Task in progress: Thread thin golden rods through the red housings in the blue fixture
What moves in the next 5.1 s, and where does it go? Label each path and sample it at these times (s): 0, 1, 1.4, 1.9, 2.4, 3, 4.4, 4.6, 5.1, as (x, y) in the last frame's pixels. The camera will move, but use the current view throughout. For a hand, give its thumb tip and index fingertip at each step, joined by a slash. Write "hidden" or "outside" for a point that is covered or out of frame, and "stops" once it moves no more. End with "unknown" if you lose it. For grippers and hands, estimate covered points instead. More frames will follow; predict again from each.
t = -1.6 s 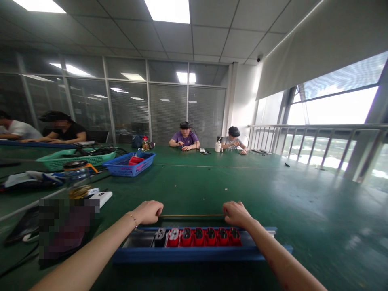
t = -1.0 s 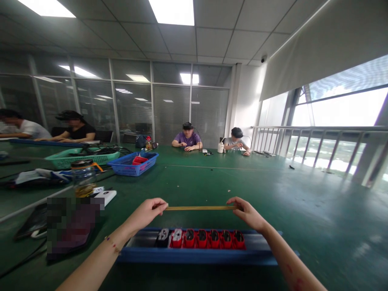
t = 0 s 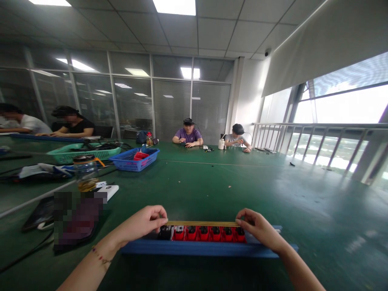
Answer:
thin golden rod: (202, 222) (203, 230) (204, 216) (206, 219) (203, 220) stops
thin golden rod: (202, 223) (199, 228) (199, 228) (199, 228) (199, 229) (213, 215) (200, 215) stops
left hand: (168, 219)/(167, 223) (166, 223)/(162, 227) (171, 206)/(170, 208) (173, 209)/(172, 211) (172, 209)/(172, 211) (170, 209)/(171, 210) (161, 229)/(163, 230) (164, 227)/(165, 229) (160, 210)/(160, 212)
right hand: (238, 221)/(238, 222) (239, 220)/(238, 220) (235, 209)/(234, 209) (243, 214)/(240, 211) (245, 231)/(246, 233) (255, 208)/(256, 217) (229, 213)/(225, 213) (229, 213)/(225, 213) (228, 200)/(226, 207)

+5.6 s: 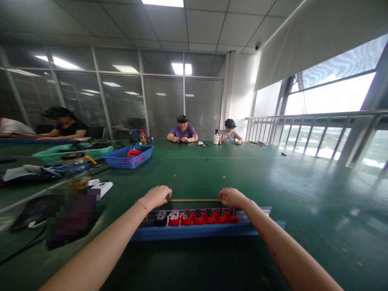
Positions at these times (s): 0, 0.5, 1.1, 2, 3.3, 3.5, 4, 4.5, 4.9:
thin golden rod: (193, 200) (194, 199) (196, 199) (195, 210) (193, 201) (195, 194) (193, 199) stops
thin golden rod: (193, 200) (195, 199) (197, 199) (195, 210) (193, 210) (193, 210) (190, 211) (192, 206) (202, 201)
thin golden rod: (193, 201) (195, 200) (197, 201) (196, 211) stops
left hand: (165, 202)/(170, 199) (163, 202)/(167, 201) (167, 195)/(169, 193) (164, 208)/(164, 209) (161, 202)/(159, 206) (161, 192)/(162, 195) (162, 199)/(162, 201) stops
right hand: (223, 200)/(219, 201) (226, 200)/(223, 199) (236, 204)/(232, 198) (230, 209)/(231, 209) (232, 199)/(230, 199) (233, 198)/(230, 195) (233, 209)/(236, 213) (235, 198)/(238, 206) (242, 191)/(243, 200)

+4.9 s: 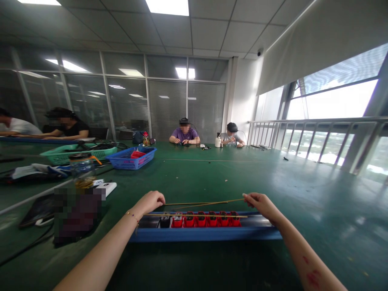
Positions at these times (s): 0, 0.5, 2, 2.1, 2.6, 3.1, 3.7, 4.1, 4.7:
thin golden rod: (196, 204) (196, 204) (196, 204) (196, 204) (195, 205) (197, 192) (199, 203) (199, 209) (200, 212)
thin golden rod: (205, 204) (195, 204) (194, 205) (194, 205) (195, 205) (197, 193) (199, 204) (199, 210) (200, 213)
thin golden rod: (199, 215) (199, 215) (194, 208) (194, 207) (195, 206) (197, 194) (199, 205) (199, 212) (200, 213)
left hand: (163, 203)/(165, 205) (166, 203)/(166, 205) (164, 207)/(164, 207) (165, 206)/(165, 207) (161, 204)/(166, 206) (164, 195)/(167, 197) (169, 199)/(165, 207) (169, 207)/(165, 212) (170, 209)/(167, 212)
right hand: (244, 195)/(245, 203) (223, 204)/(226, 203) (223, 205)/(223, 204) (223, 208)/(223, 205) (227, 206)/(222, 206) (231, 195)/(227, 195) (233, 206)/(230, 205) (232, 209)/(232, 209) (234, 212)/(233, 211)

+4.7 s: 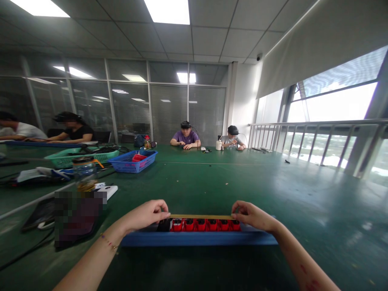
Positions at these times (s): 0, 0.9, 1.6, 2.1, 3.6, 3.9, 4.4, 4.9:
thin golden rod: (200, 216) (202, 216) (213, 194) (197, 204) stops
thin golden rod: (200, 217) (202, 217) (202, 217) (201, 217) (194, 216) (195, 216) (198, 209) (196, 208)
left hand: (170, 213)/(167, 216) (172, 214)/(169, 218) (169, 212)/(170, 210) (166, 214)/(162, 219) (167, 210)/(167, 210) (160, 217)/(162, 215) (169, 208)/(167, 209) (161, 222)/(161, 220)
right hand: (234, 216)/(233, 215) (236, 214)/(243, 224) (252, 193)/(250, 202) (230, 209)/(229, 209) (226, 215)/(224, 207) (229, 219)/(221, 205) (228, 211)/(226, 209) (230, 206)/(227, 207)

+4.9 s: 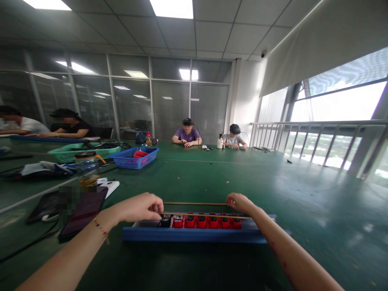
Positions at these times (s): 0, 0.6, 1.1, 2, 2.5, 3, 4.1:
thin golden rod: (198, 204) (198, 204) (198, 204) (201, 193) (201, 202) (201, 211) (200, 212)
thin golden rod: (198, 204) (198, 204) (198, 204) (201, 194) (201, 204) (201, 211) (200, 215)
thin golden rod: (204, 215) (200, 198) (197, 203) (201, 194) (201, 205) (201, 212) (200, 216)
left hand: (162, 217)/(162, 216) (160, 195)/(158, 197) (168, 206)/(169, 205) (169, 195)/(173, 196) (171, 195)/(171, 200) (169, 209)/(166, 210) (166, 212)/(164, 212)
right hand: (230, 204)/(227, 205) (229, 203)/(228, 204) (228, 209)/(227, 205) (235, 195)/(230, 195) (236, 211)/(230, 205) (235, 215)/(234, 214) (237, 217)/(236, 214)

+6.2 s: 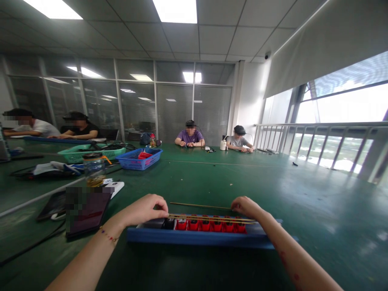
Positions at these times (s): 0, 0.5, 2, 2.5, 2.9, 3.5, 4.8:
thin golden rod: (207, 217) (202, 196) (202, 208) (202, 208) (202, 208) (206, 206) (205, 212)
thin golden rod: (207, 220) (207, 220) (209, 220) (205, 206) (204, 207) (205, 207) (204, 213)
left hand: (169, 214)/(166, 217) (170, 194)/(168, 197) (169, 219)/(167, 221) (168, 201)/(168, 203) (177, 208)/(178, 207) (174, 208)/(178, 207) (172, 205)/(170, 208)
right hand: (235, 209)/(231, 210) (236, 199)/(231, 199) (236, 207)/(230, 210) (237, 197)/(231, 195) (233, 210)/(230, 210) (236, 209)/(232, 207) (245, 214)/(240, 211)

